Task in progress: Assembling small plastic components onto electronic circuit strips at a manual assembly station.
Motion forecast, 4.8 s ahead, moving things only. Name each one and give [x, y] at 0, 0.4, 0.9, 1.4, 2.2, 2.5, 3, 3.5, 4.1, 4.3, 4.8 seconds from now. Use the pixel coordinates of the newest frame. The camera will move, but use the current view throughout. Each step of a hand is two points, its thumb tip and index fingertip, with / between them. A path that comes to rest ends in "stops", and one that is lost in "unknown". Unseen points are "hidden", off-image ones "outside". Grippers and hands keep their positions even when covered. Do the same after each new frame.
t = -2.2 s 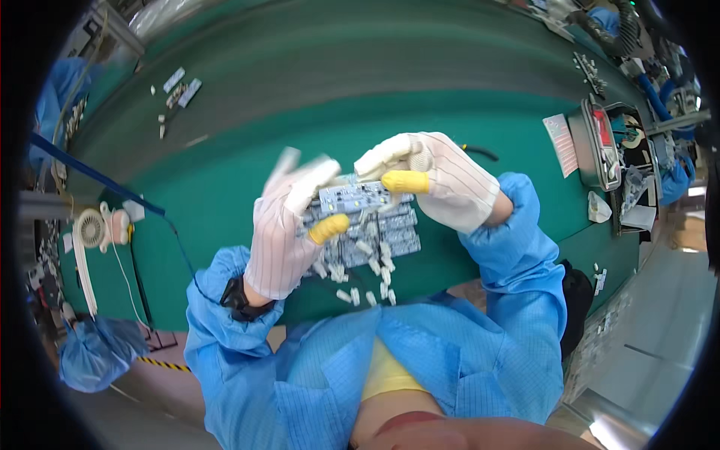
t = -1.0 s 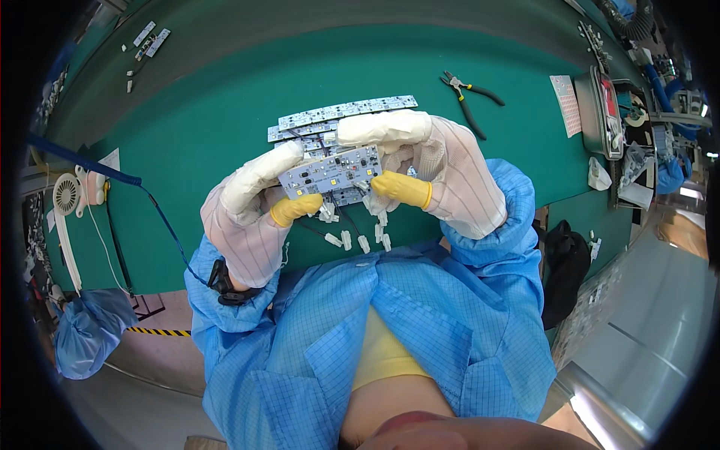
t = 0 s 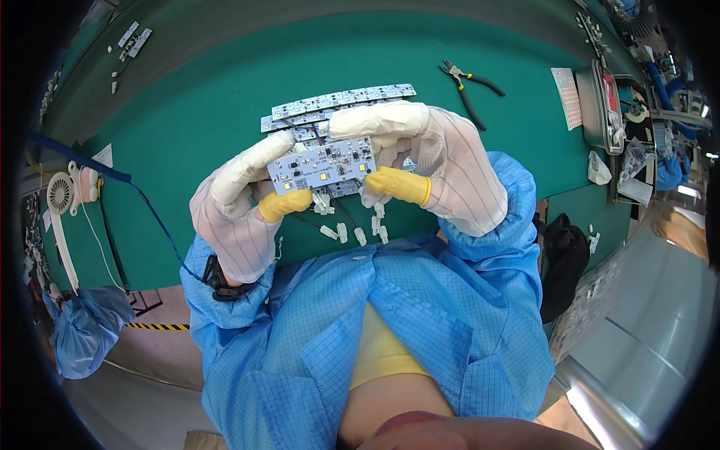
short LED circuit board: [322, 165] [317, 165] [315, 164] [313, 164] [317, 169] [315, 171] [288, 151] [93, 40] stops
left hand: [314, 197]/[281, 140] [313, 193]/[279, 136] [313, 193]/[281, 137] [315, 193]/[282, 137] [263, 173]/[273, 177] [279, 186]/[273, 177] [308, 186]/[296, 150] [173, 87]/[154, 60] [196, 108]/[194, 84] [191, 105]/[191, 80] [191, 115]/[188, 93]
right hand: [368, 190]/[349, 127] [363, 193]/[342, 127] [364, 187]/[343, 116] [364, 184]/[341, 118] [374, 142]/[343, 174] [375, 148]/[352, 177] [348, 147]/[343, 108] [361, 172]/[352, 116] unknown

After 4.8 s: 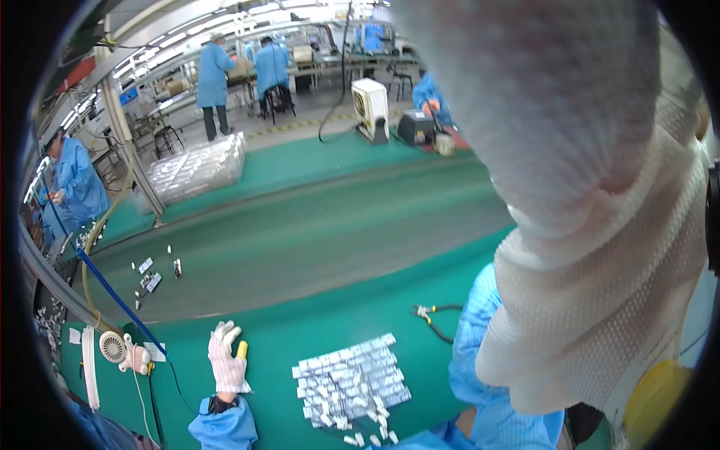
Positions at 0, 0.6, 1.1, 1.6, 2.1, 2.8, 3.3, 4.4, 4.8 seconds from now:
long LED circuit strip with connectors: [348, 353] [348, 353] [348, 353] [344, 354] [344, 377] [359, 381] [354, 385] [337, 389] [333, 381]
left hand: [240, 348]/[238, 333] [245, 345]/[241, 330] [240, 341]/[239, 326] [269, 361]/[272, 344] [307, 404]/[294, 374] [327, 423]/[305, 390] [323, 425]/[300, 389] [280, 407]/[263, 384] [264, 394]/[258, 371]
right hand: [442, 218]/[446, 47] [381, 234]/[385, 76] [392, 319]/[391, 213] [382, 346]/[371, 334] [396, 360]/[389, 335] [424, 345]/[413, 319] [431, 349]/[415, 321] [400, 371]/[390, 345] [396, 373]/[378, 350]

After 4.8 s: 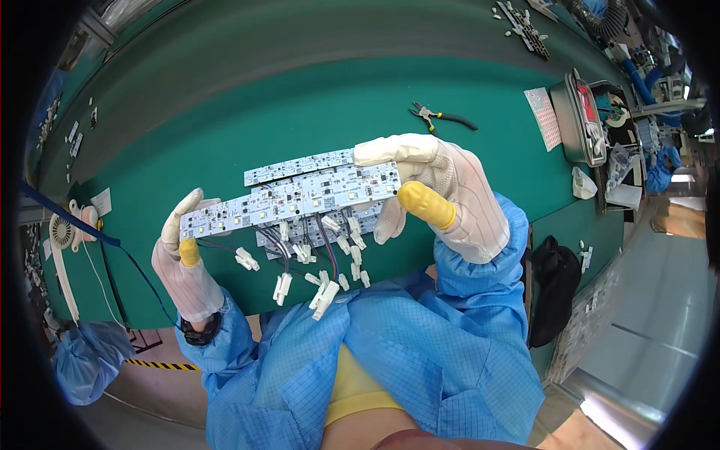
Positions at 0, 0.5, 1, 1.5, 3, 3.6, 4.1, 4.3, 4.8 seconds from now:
long LED circuit strip with connectors: [288, 199] [276, 209] [259, 221] [262, 198] [244, 218] [283, 202] [256, 185] [237, 193] [172, 212]
long LED circuit strip with connectors: [306, 164] [306, 164] [306, 164] [306, 164] [306, 164] [306, 164] [306, 164] [306, 164] [300, 180]
left hand: [189, 230]/[191, 193] [203, 251]/[183, 206] [239, 281]/[206, 217] [204, 228]/[189, 188] [211, 281]/[193, 207] [183, 212]/[197, 190] [176, 215]/[195, 183] [166, 213]/[175, 196] [168, 215]/[148, 186]
right hand: [397, 195]/[364, 151] [398, 177]/[377, 145] [400, 154]/[372, 119] [398, 170]/[372, 128] [390, 148]/[361, 117] [383, 167]/[369, 180] [372, 138]/[349, 131] [343, 177]/[329, 135] [360, 170]/[353, 144]

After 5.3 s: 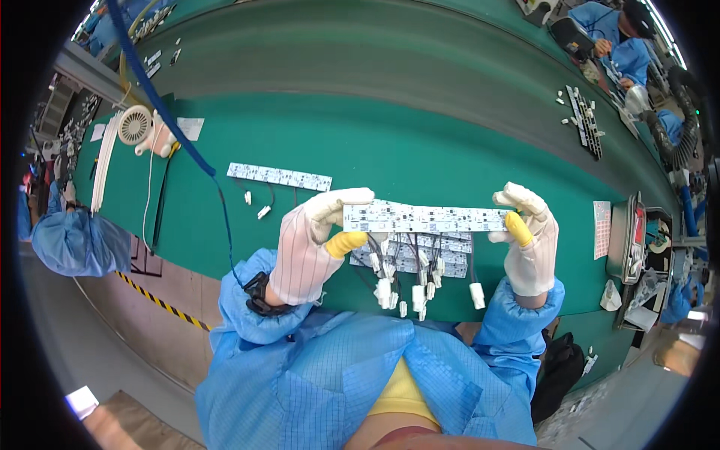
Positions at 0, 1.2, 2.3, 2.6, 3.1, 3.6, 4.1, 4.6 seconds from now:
long LED circuit strip with connectors: [428, 218] [432, 231] [410, 221] [419, 220] [409, 212] [411, 213] [398, 211] [414, 208]
left hand: [362, 235]/[359, 190] [365, 247]/[357, 204] [324, 217]/[310, 169] [357, 246]/[346, 195] [332, 200]/[317, 164] [341, 218]/[333, 174] [315, 184]/[307, 152] [309, 202]/[320, 185]
right hand: [515, 218]/[513, 188] [543, 251]/[521, 202] [515, 242]/[500, 212] [531, 230]/[503, 187] [515, 236]/[496, 199] [516, 230]/[498, 190] [507, 245]/[484, 201] [502, 221]/[481, 204]

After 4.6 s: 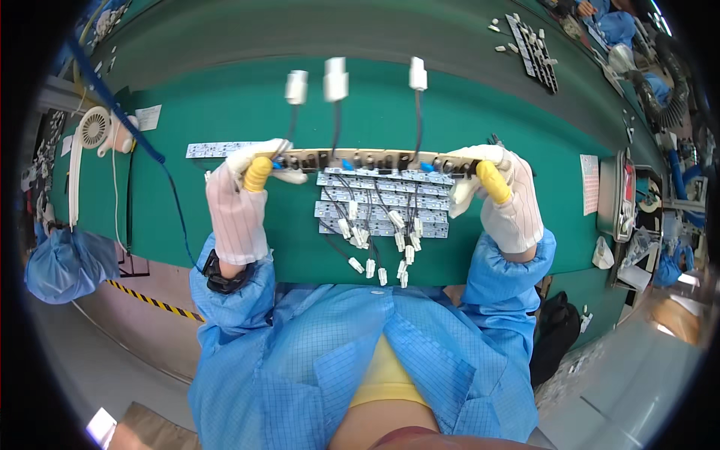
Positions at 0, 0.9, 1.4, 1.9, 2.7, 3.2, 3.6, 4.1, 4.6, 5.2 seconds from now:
long LED circuit strip with connectors: [377, 161] [336, 163] [240, 132] stops
long LED circuit strip with connectors: [388, 175] [388, 175] [386, 167] [386, 169] [378, 176] [361, 179] [364, 174] [364, 172] [360, 163] [363, 163]
left hand: [263, 169]/[272, 149] [249, 153]/[263, 134] [191, 125]/[186, 111] [310, 202]/[305, 145] [299, 195]/[287, 154] [254, 187]/[245, 142] [256, 163]/[255, 135] [283, 198]/[266, 150] [265, 169]/[256, 129] [260, 144]/[256, 119]
right hand: [478, 167]/[453, 151] [454, 182]/[431, 131] [445, 177]/[442, 156] [483, 165]/[474, 137] [509, 176]/[481, 143] [470, 185]/[459, 152] [481, 195]/[456, 160] [489, 164]/[466, 137] [487, 167]/[460, 145] [477, 195]/[452, 154]

